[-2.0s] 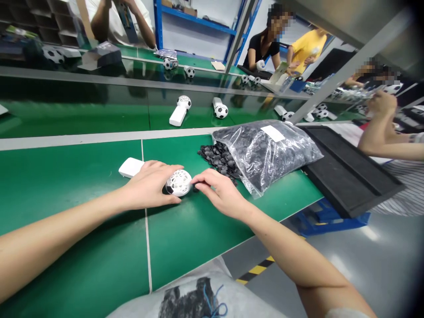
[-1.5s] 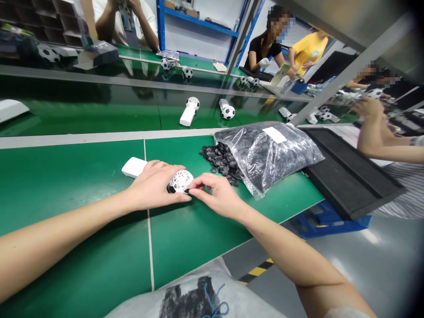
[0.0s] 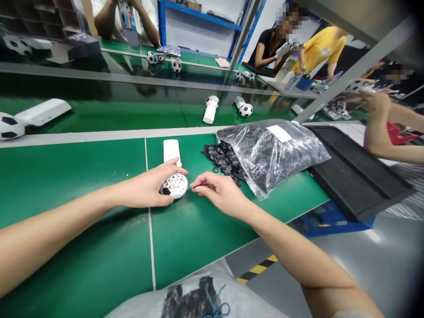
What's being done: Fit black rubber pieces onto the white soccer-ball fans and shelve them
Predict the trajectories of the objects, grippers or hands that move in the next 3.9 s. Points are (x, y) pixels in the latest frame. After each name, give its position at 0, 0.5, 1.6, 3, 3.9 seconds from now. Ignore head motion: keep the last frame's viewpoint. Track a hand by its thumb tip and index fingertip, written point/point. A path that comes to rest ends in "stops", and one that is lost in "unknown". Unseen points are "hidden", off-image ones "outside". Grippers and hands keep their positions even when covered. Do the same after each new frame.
white soccer-ball fan: (174, 173) (173, 171) (175, 175) (163, 182) (193, 108)
black rubber piece: (193, 187) (184, 188) (171, 195) hidden hidden
left hand: (171, 198)/(186, 173) (187, 195)/(189, 179) (177, 202)/(182, 180) (166, 195)/(171, 185) (180, 129)/(176, 121)
right hand: (197, 188)/(194, 189) (186, 188)/(187, 188) (214, 169)/(214, 167) (167, 194)/(170, 189) (220, 175)/(220, 173)

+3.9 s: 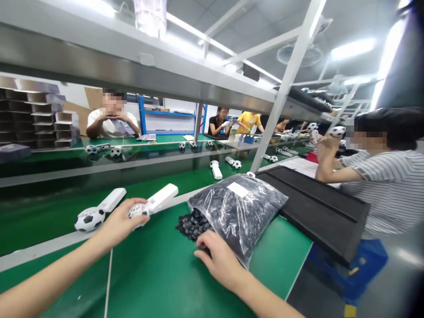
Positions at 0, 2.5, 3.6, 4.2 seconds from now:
white soccer-ball fan: (151, 205) (182, 195) stops
black rubber piece: hidden hidden (166, 288) (150, 298)
right hand: (198, 254)/(197, 252) (189, 249)/(189, 244) (171, 284)/(164, 289) (156, 301)/(156, 261)

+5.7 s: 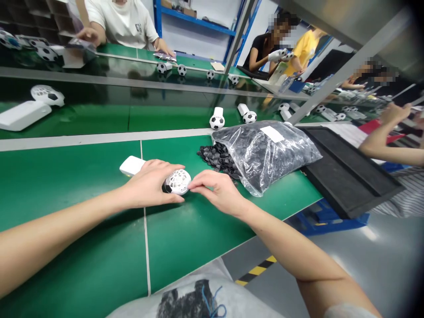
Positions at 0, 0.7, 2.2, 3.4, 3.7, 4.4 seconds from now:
white soccer-ball fan: (166, 178) (166, 178) (166, 173) (171, 172) stops
black rubber piece: (190, 188) (185, 189) (170, 190) hidden hidden hidden
black rubber piece: hidden hidden (217, 169) (176, 190) (176, 194) (169, 190)
left hand: (183, 200)/(184, 169) (190, 195)/(184, 171) (181, 199)/(184, 175) (180, 196)/(184, 177) (178, 196)/(186, 174) (175, 197)/(179, 176)
right hand: (193, 187)/(189, 190) (189, 188)/(188, 190) (218, 171)/(217, 173) (175, 193)/(181, 189) (192, 170)/(195, 171) (195, 177)/(191, 178)

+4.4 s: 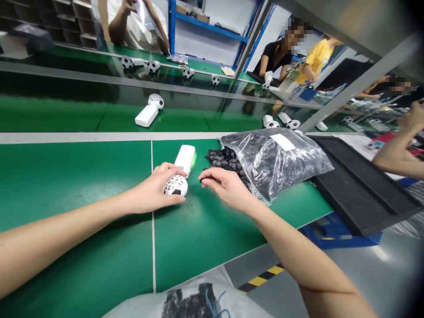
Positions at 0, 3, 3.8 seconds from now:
black rubber piece: (202, 181) hidden (182, 189)

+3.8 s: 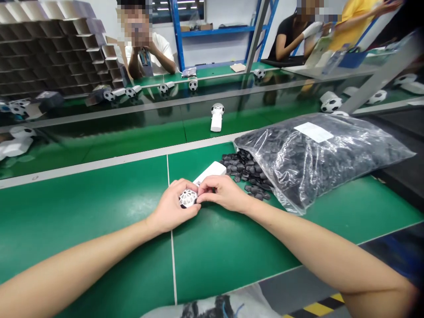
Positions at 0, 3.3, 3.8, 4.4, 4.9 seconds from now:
white soccer-ball fan: (197, 188) (191, 122) stops
right hand: (197, 200)/(200, 199) (249, 200)/(242, 197) (247, 198)/(240, 195) (245, 202)/(239, 199) (223, 206)/(215, 203)

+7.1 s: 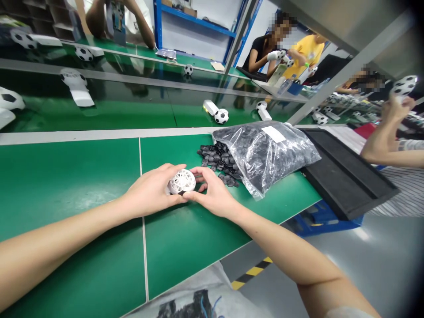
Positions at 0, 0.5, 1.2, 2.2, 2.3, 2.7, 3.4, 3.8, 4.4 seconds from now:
white soccer-ball fan: (178, 184) (178, 182) (176, 182) (162, 174) stops
black rubber piece: (182, 193) (182, 191) hidden (162, 185) (161, 186) (163, 187) hidden hidden hidden
black rubber piece: hidden hidden hidden hidden hidden (189, 185) (176, 187) (174, 191) (175, 193)
left hand: (188, 196)/(187, 167) (187, 192)/(186, 166) (185, 194)/(184, 166) (152, 180)/(183, 169) (155, 188)/(184, 169) (180, 201)/(183, 168) (182, 197)/(180, 169) (179, 199)/(180, 172) (180, 196)/(181, 174)
right hand: (184, 195)/(189, 173) (183, 193)/(185, 171) (182, 193)/(185, 171) (203, 171)/(196, 169) (205, 168)/(196, 165) (196, 183)/(188, 186) (177, 190)/(177, 164) (178, 194)/(174, 172) (182, 178)/(181, 167)

